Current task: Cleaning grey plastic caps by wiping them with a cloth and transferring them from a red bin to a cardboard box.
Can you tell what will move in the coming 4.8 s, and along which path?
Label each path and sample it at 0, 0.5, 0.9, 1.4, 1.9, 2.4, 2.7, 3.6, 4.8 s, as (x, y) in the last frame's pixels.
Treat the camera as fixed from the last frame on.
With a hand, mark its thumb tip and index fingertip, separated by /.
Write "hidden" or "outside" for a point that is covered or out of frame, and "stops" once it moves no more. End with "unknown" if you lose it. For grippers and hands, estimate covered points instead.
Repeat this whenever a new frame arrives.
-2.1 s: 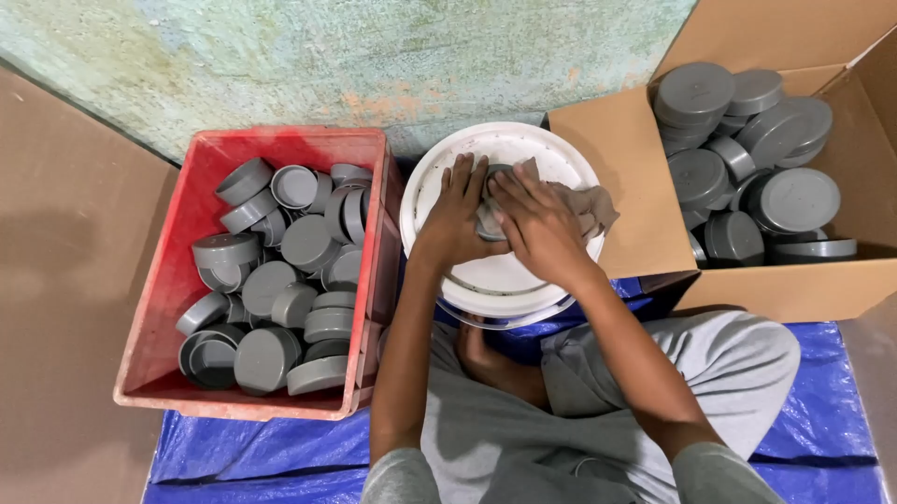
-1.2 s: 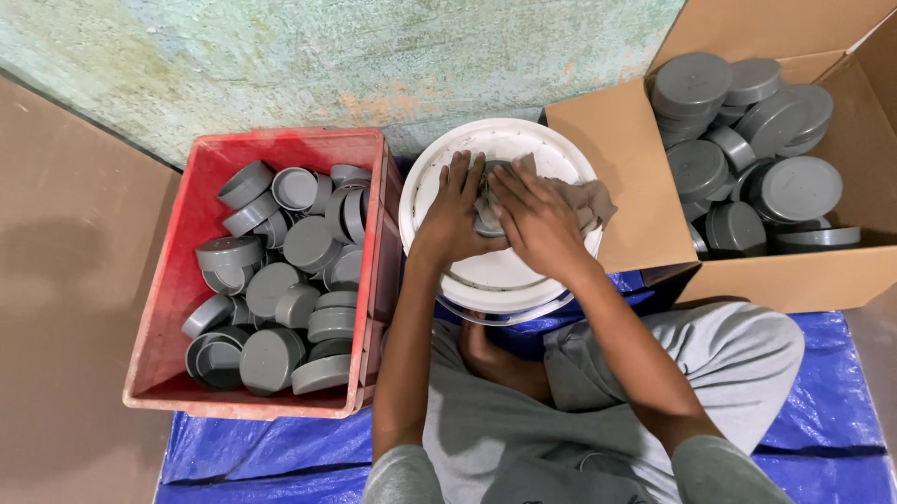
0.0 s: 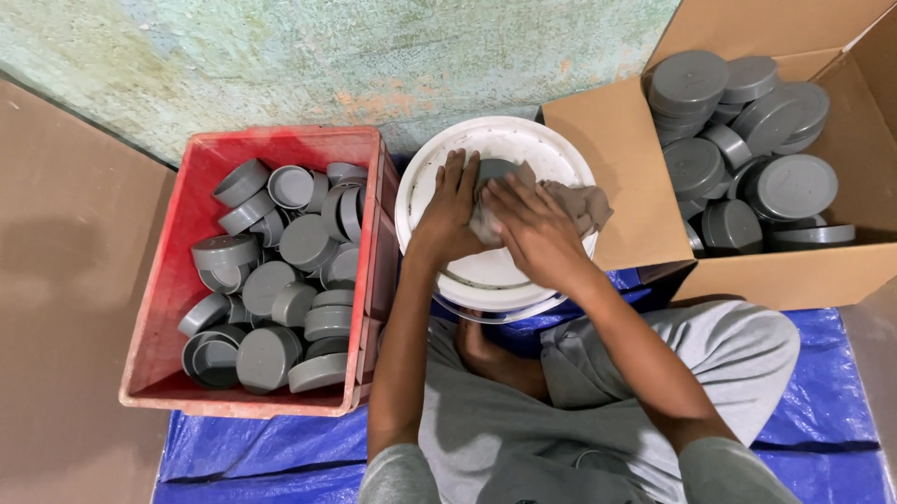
right hand: (493, 224)/(483, 198) (497, 220)/(484, 196) (499, 235)/(487, 208) (497, 238)/(487, 208) (498, 237)/(485, 209) (497, 231)/(484, 205) (489, 210)/(482, 188) (490, 206)/(483, 186) (495, 218)/(486, 195)

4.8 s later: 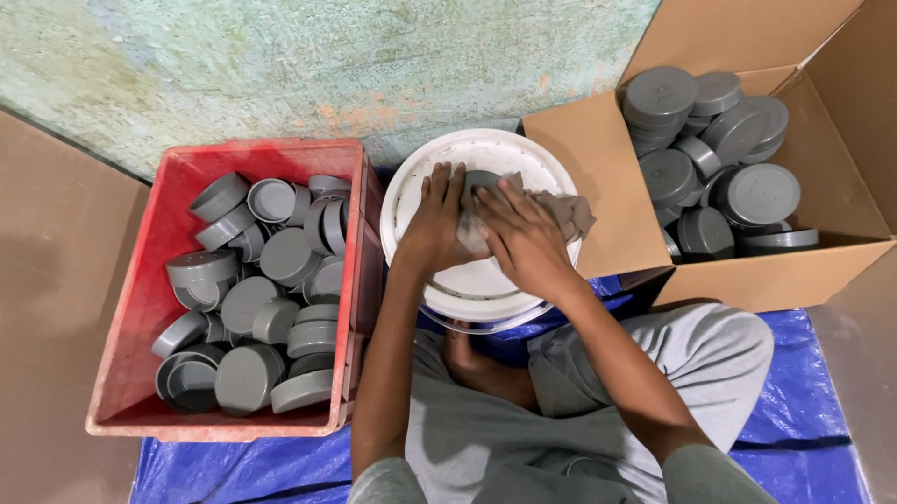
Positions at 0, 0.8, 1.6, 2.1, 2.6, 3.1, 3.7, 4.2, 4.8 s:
right hand: (483, 229)/(473, 207) (484, 207)/(475, 186) (494, 238)/(483, 212) (486, 238)/(477, 212) (479, 236)/(472, 211) (484, 235)/(472, 211) (482, 222)/(471, 194) (475, 211)/(466, 193) (475, 206)/(468, 191)

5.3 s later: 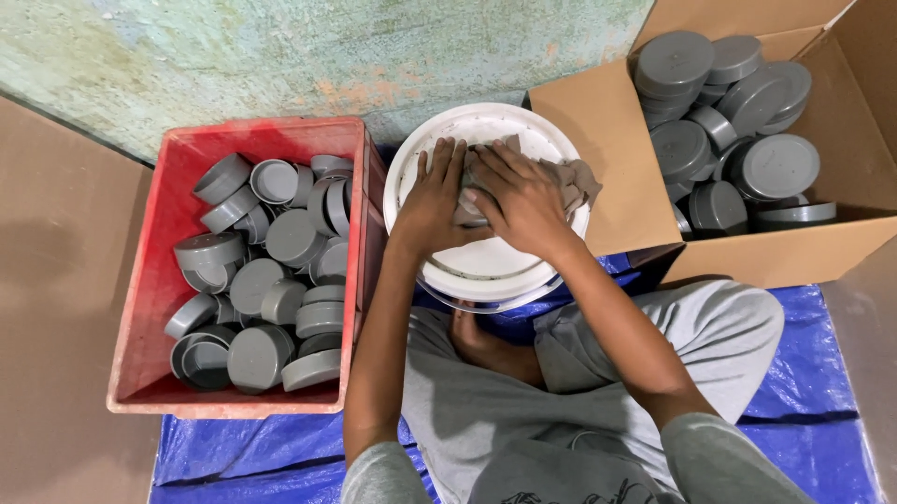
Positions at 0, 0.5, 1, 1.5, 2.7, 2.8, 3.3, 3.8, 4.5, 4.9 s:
right hand: (467, 191)/(471, 166) (472, 181)/(469, 160) (477, 180)/(471, 158) (476, 181)/(469, 163) (484, 196)/(472, 176) (487, 208)/(476, 189) (484, 211)/(475, 193) (485, 203)/(475, 190) (486, 200)/(473, 182) (485, 213)/(476, 200)

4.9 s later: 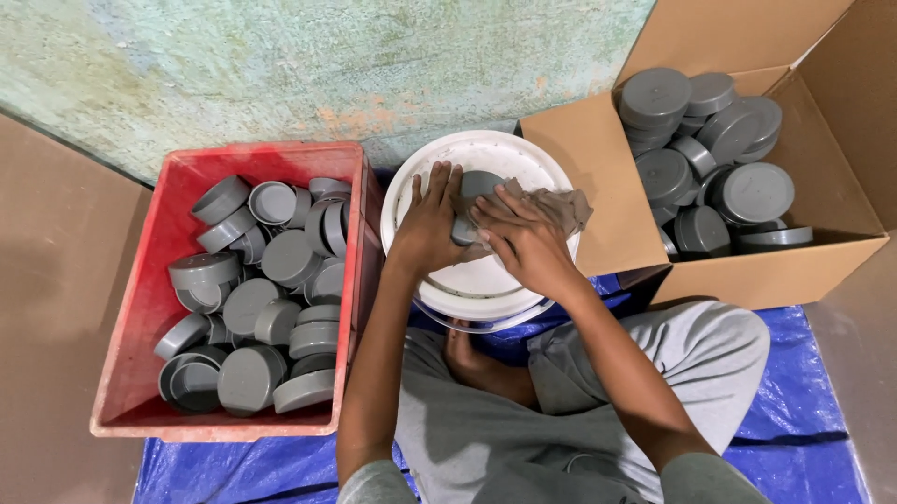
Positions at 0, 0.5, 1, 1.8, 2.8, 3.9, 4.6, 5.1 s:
right hand: (481, 232)/(473, 220) (482, 232)/(470, 220) (481, 233)/(471, 220) (473, 211)/(464, 200) (471, 209)/(465, 199) (478, 223)/(472, 209) (477, 225)/(469, 209) (476, 214)/(466, 194)

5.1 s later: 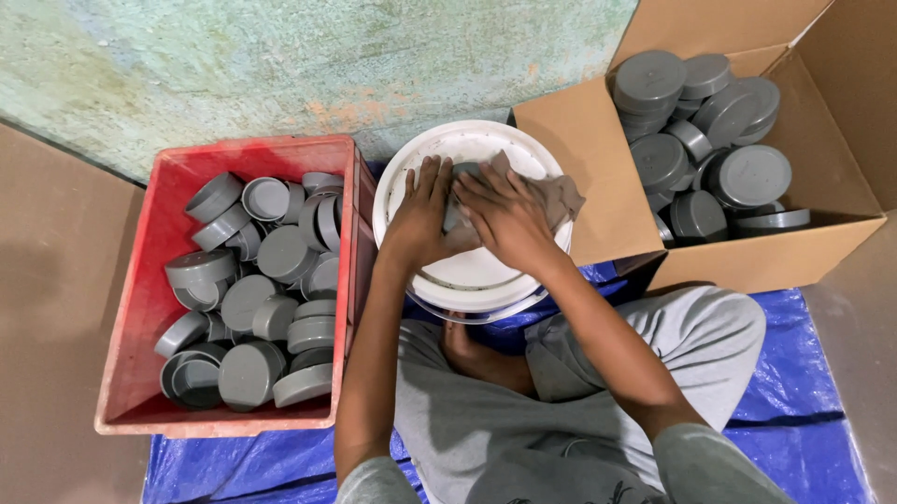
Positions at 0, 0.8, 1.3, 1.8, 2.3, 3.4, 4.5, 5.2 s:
right hand: (463, 208)/(453, 188) (466, 223)/(457, 204) (471, 223)/(462, 204) (471, 231)/(461, 208) (471, 233)/(460, 212) (464, 212)/(455, 191) (462, 205)/(453, 188) (467, 231)/(458, 212)

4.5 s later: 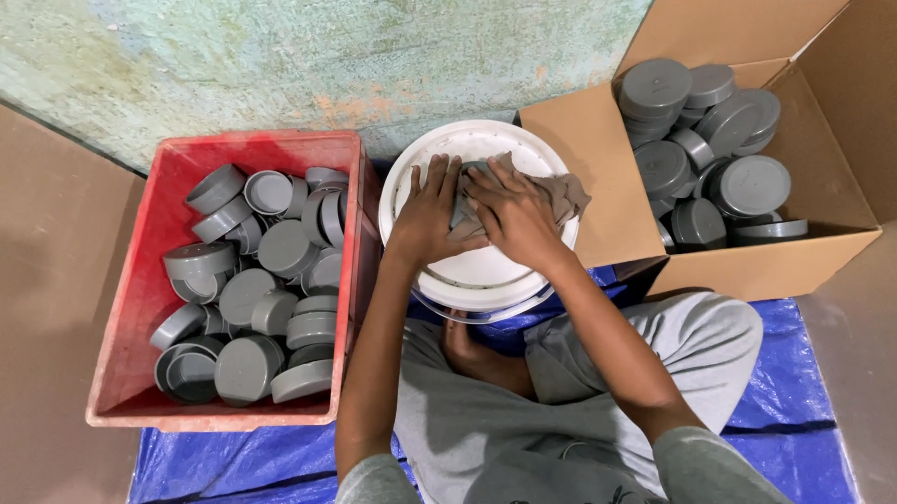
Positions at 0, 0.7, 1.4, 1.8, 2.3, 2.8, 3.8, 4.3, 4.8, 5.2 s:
right hand: (472, 202)/(463, 185) (477, 228)/(468, 210) (471, 208)/(461, 189) (475, 228)/(467, 213) (476, 225)/(467, 207) (480, 222)/(467, 202) (478, 218)/(464, 194) (475, 215)/(465, 195) (473, 211)/(463, 190) (476, 226)/(468, 203)

